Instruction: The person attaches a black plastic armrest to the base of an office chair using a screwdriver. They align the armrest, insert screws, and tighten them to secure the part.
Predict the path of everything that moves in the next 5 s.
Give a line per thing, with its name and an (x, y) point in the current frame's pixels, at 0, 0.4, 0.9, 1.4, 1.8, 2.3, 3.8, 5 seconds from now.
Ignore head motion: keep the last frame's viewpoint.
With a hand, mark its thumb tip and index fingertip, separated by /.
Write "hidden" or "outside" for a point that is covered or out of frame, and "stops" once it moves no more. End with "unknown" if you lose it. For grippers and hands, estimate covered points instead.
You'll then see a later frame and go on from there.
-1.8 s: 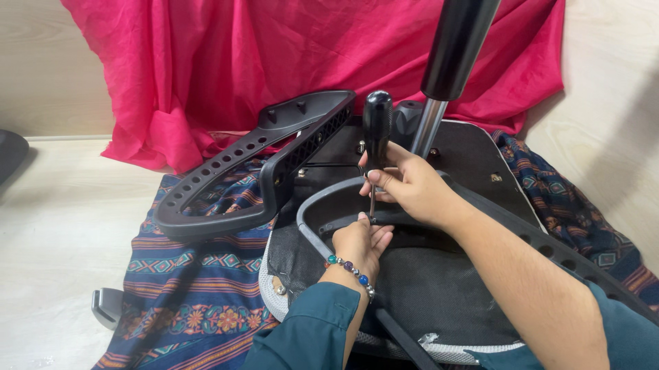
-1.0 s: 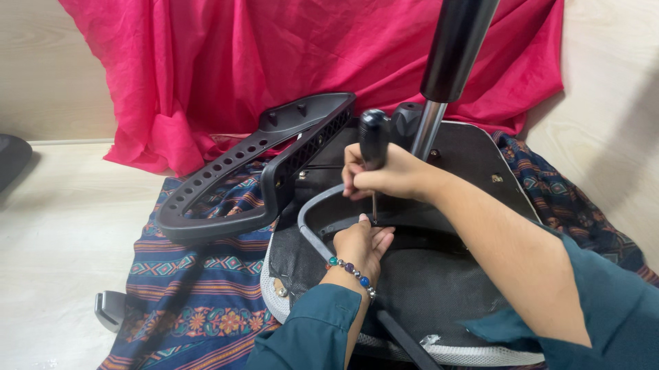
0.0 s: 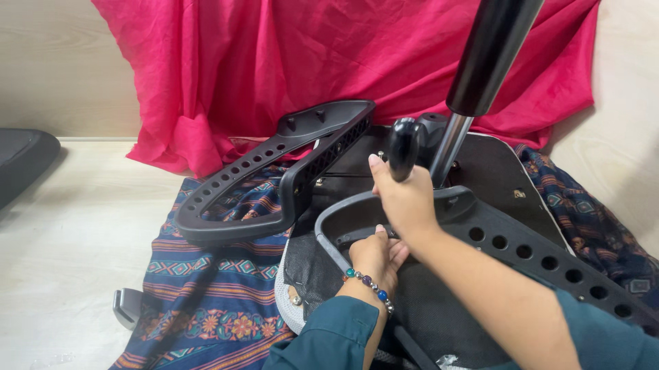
black-handled screwdriver: (402, 159) (384, 162) (387, 161) (392, 183) (394, 161) (393, 169) (407, 169) (394, 176)
right hand: (373, 160)/(376, 190) (369, 186)/(367, 192) (359, 178)/(367, 201) (365, 183)/(372, 207) (390, 175)/(377, 181) (387, 181)/(376, 148) (390, 139)/(417, 145) (371, 149)/(387, 133)

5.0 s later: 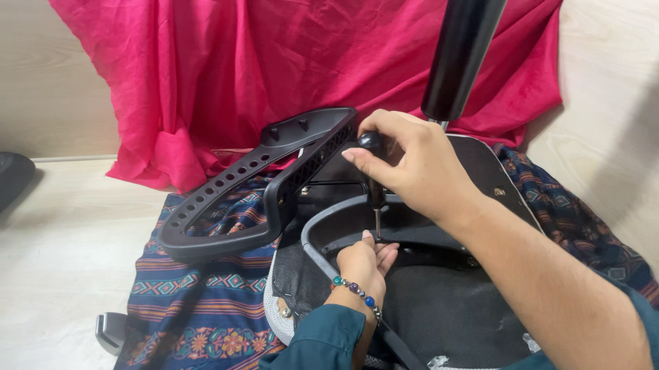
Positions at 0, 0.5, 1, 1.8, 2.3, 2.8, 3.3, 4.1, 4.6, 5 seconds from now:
black-handled screwdriver: (375, 183) (392, 181) (375, 191) (397, 180) (379, 188) (382, 195) (396, 184) (387, 192) (396, 187) (401, 192)
right hand: (351, 157)/(367, 141) (371, 141)/(364, 131) (373, 184)/(362, 164) (373, 144)/(379, 130) (370, 175)/(339, 162) (353, 164)/(368, 151) (390, 146)/(372, 153) (360, 172)/(378, 147) (386, 170)/(375, 141) (415, 192)/(392, 175)

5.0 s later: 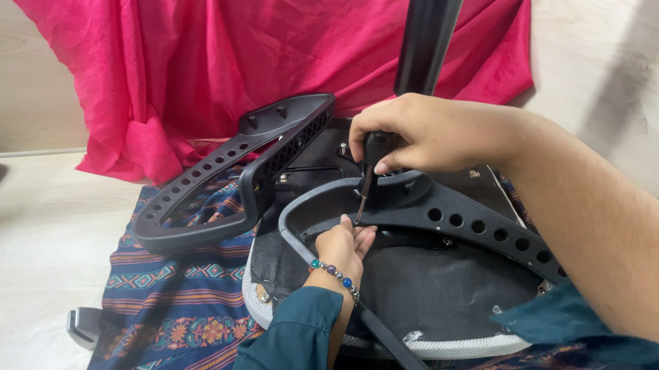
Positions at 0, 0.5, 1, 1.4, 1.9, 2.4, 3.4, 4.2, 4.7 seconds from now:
black-handled screwdriver: (370, 173) (354, 181) (359, 180) (363, 174) (357, 194) (356, 178) (364, 186) (361, 177) (357, 171)
right hand: (383, 173)/(361, 156) (333, 159)/(366, 135) (358, 170)/(339, 150) (373, 177)/(352, 155) (346, 178)/(377, 146) (342, 172)/(335, 150) (338, 170)/(389, 147) (372, 188)/(344, 174) (348, 175)/(360, 136)

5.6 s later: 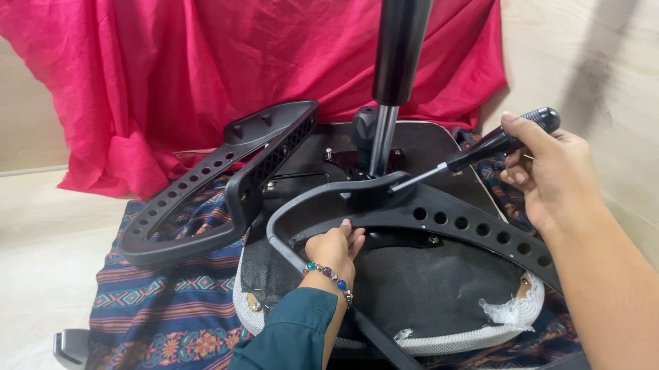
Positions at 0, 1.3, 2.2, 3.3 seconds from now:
black-handled screwdriver: (482, 150) (587, 179) (533, 187) (518, 178)
small dark screw: (390, 190) (451, 203) (438, 194) (387, 173)
left hand: (345, 223)/(348, 227) (316, 217)/(345, 227) (320, 219)/(340, 226) (408, 172)/(407, 173)
right hand: (508, 119)/(515, 133) (632, 153)/(637, 163) (557, 170)/(561, 180) (585, 164)/(565, 174)

